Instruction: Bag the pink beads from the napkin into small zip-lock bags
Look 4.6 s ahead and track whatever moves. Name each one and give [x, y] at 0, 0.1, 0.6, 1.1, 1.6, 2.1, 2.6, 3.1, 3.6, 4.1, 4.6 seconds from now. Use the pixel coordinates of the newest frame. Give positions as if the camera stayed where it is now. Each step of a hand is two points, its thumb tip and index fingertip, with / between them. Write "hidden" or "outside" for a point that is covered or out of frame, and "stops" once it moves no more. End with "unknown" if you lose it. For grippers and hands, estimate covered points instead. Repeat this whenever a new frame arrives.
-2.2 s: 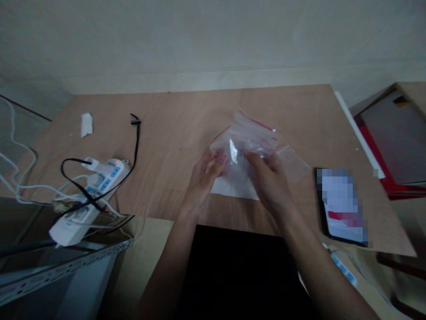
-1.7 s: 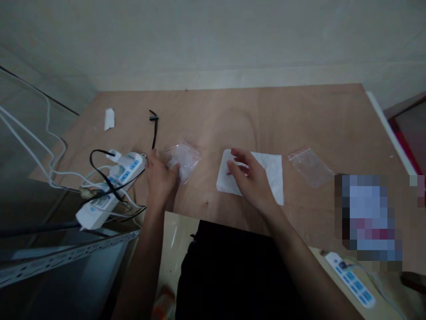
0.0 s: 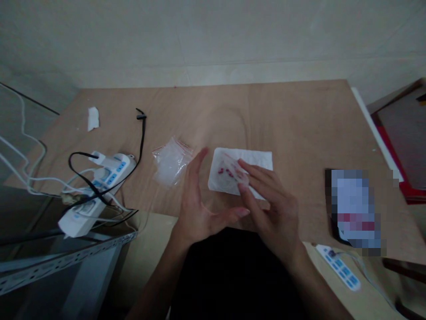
small clear zip-lock bag: [233, 169] [221, 176] [220, 183] [225, 189] [220, 189] [212, 185] [217, 183] [225, 183] [229, 186] [238, 185] [239, 186]
left hand: [244, 207]/[209, 152] [250, 206]/[217, 149] [240, 204]/[223, 166] [240, 202]/[234, 174] [228, 194]/[226, 181] [226, 188]/[220, 176] [232, 187]/[223, 175] [249, 193]/[231, 174] [245, 198]/[227, 174] [229, 175]/[225, 180] [235, 180]/[234, 183]
right hand: [243, 190]/[233, 172] [230, 201]/[217, 177] [235, 182]/[226, 171] [225, 191]/[218, 189] [224, 190]/[222, 187] [246, 172]/[242, 171] [249, 170]/[243, 170] [228, 192]/[223, 186] [245, 186]/[240, 192] [254, 173]/[253, 181] [246, 182]/[245, 183]

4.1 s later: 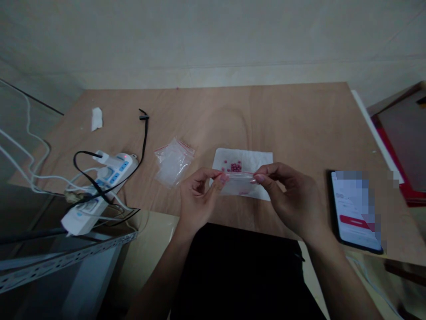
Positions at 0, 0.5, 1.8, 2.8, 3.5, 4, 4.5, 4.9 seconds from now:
small clear zip-lock bag: [238, 184] [239, 185] [290, 174] [287, 160] stops
small clear zip-lock bag: hidden hidden hidden [214, 179] [226, 183] [208, 187] stops
left hand: [230, 174]/[225, 179] [235, 179]/[235, 182] [213, 169]/[203, 155] [232, 193]/[214, 159] [226, 192]/[230, 172] [233, 194]/[214, 181] [228, 190]/[213, 180] [229, 189]/[216, 178]
right hand: [254, 173]/[253, 180] [247, 181]/[245, 182] [302, 161]/[296, 161] [213, 177]/[215, 169] [217, 196]/[213, 181] [248, 171]/[244, 166] [241, 172]/[235, 173] [243, 167]/[239, 172]

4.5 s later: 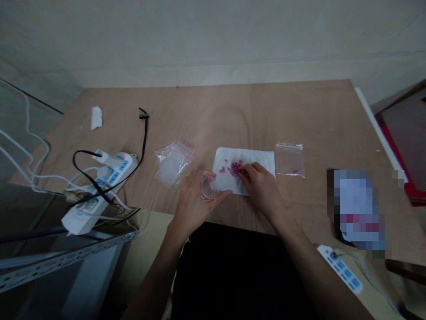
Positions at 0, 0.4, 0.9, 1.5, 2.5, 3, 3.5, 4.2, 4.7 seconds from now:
small clear zip-lock bag: [209, 186] [211, 185] [217, 183] [229, 185] [245, 184] [249, 192] [283, 180] [285, 159] [285, 157]
small clear zip-lock bag: hidden hidden hidden hidden hidden hidden hidden [179, 152] [202, 173]
left hand: [229, 190]/[214, 179] [231, 189]/[217, 177] [232, 186]/[221, 175] [243, 203]/[227, 178] [244, 183]/[240, 183] [247, 187]/[247, 189] [210, 163]/[216, 165] [192, 159]/[174, 147] [225, 188]/[205, 154]
right hand: [242, 171]/[237, 172] [244, 166]/[240, 171] [234, 169]/[233, 170] [238, 192]/[236, 193] [249, 183]/[249, 185] [248, 186]/[248, 190] [287, 155]/[282, 148] [290, 151]/[290, 143] [224, 170]/[223, 159]

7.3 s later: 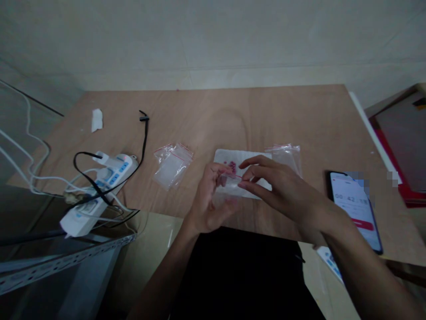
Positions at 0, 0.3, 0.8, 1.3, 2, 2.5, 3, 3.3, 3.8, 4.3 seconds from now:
small clear zip-lock bag: [229, 184] [236, 186] [243, 183] [242, 187] [242, 189] [293, 179] [291, 164] stops
small clear zip-lock bag: hidden hidden hidden hidden hidden hidden [177, 157] [201, 174] [200, 182] [201, 182]
left hand: [242, 196]/[231, 176] [232, 179]/[229, 179] [233, 179]/[231, 180] [238, 184]/[238, 186] [241, 187]/[242, 191] [197, 166]/[189, 159] [188, 164]/[172, 149] [224, 181]/[208, 152] [219, 189]/[204, 163] [218, 191]/[207, 167]
right hand: [239, 184]/[237, 187] [246, 179]/[244, 181] [252, 176]/[257, 181] [243, 182]/[244, 186] [243, 188]/[244, 188] [291, 155]/[295, 150] [296, 151]/[308, 136] [246, 163]/[237, 161] [230, 176]/[232, 169] [237, 169]/[231, 171]

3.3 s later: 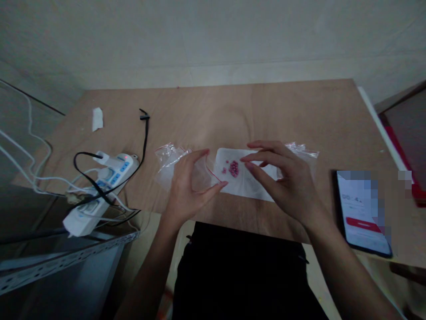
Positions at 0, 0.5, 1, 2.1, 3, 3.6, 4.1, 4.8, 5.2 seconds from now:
small clear zip-lock bag: [202, 175] [201, 182] [202, 183] [212, 183] [238, 179] [240, 187] [242, 188] [312, 159] [313, 155]
left hand: [226, 182]/[209, 152] [221, 190]/[205, 163] [220, 192]/[208, 167] [233, 189]/[223, 166] [228, 175]/[225, 173] [238, 180]/[236, 180] [241, 182]/[240, 183] [198, 173]/[174, 148] [195, 166]/[181, 151]
right hand: [249, 164]/[239, 162] [232, 176]/[234, 169] [239, 168]/[233, 171] [220, 192]/[214, 190] [251, 170]/[261, 155] [241, 179]/[242, 181] [244, 181]/[244, 183] [322, 146]/[318, 141] [319, 147]/[325, 138]

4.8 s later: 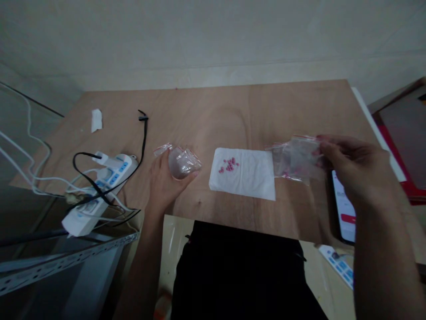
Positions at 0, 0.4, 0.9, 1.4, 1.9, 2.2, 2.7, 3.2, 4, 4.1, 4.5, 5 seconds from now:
small clear zip-lock bag: [184, 162] [187, 161] [192, 163] [193, 167] [191, 168] [192, 166] [205, 175] [194, 175] [200, 176] [201, 176] [201, 176] [208, 175]
left hand: [196, 172]/[173, 148] [193, 166]/[180, 151] [202, 170]/[193, 153] [202, 173]/[192, 156] [202, 174]/[192, 157] [206, 175]/[191, 149] [214, 181]/[210, 161] [217, 181]/[198, 169] [218, 182]/[204, 171] [218, 182]/[204, 172] [219, 181]/[205, 171] [224, 180]/[211, 167]
right hand: [316, 145]/[312, 140] [314, 146]/[320, 137] [304, 146]/[305, 134] [212, 161]/[204, 162] [197, 165]/[195, 169] [200, 163]/[191, 164] [197, 183]/[193, 173] [235, 164]/[227, 160] [235, 160]/[230, 164] [234, 161]/[229, 165] [232, 161]/[228, 164] [222, 166]/[217, 167]

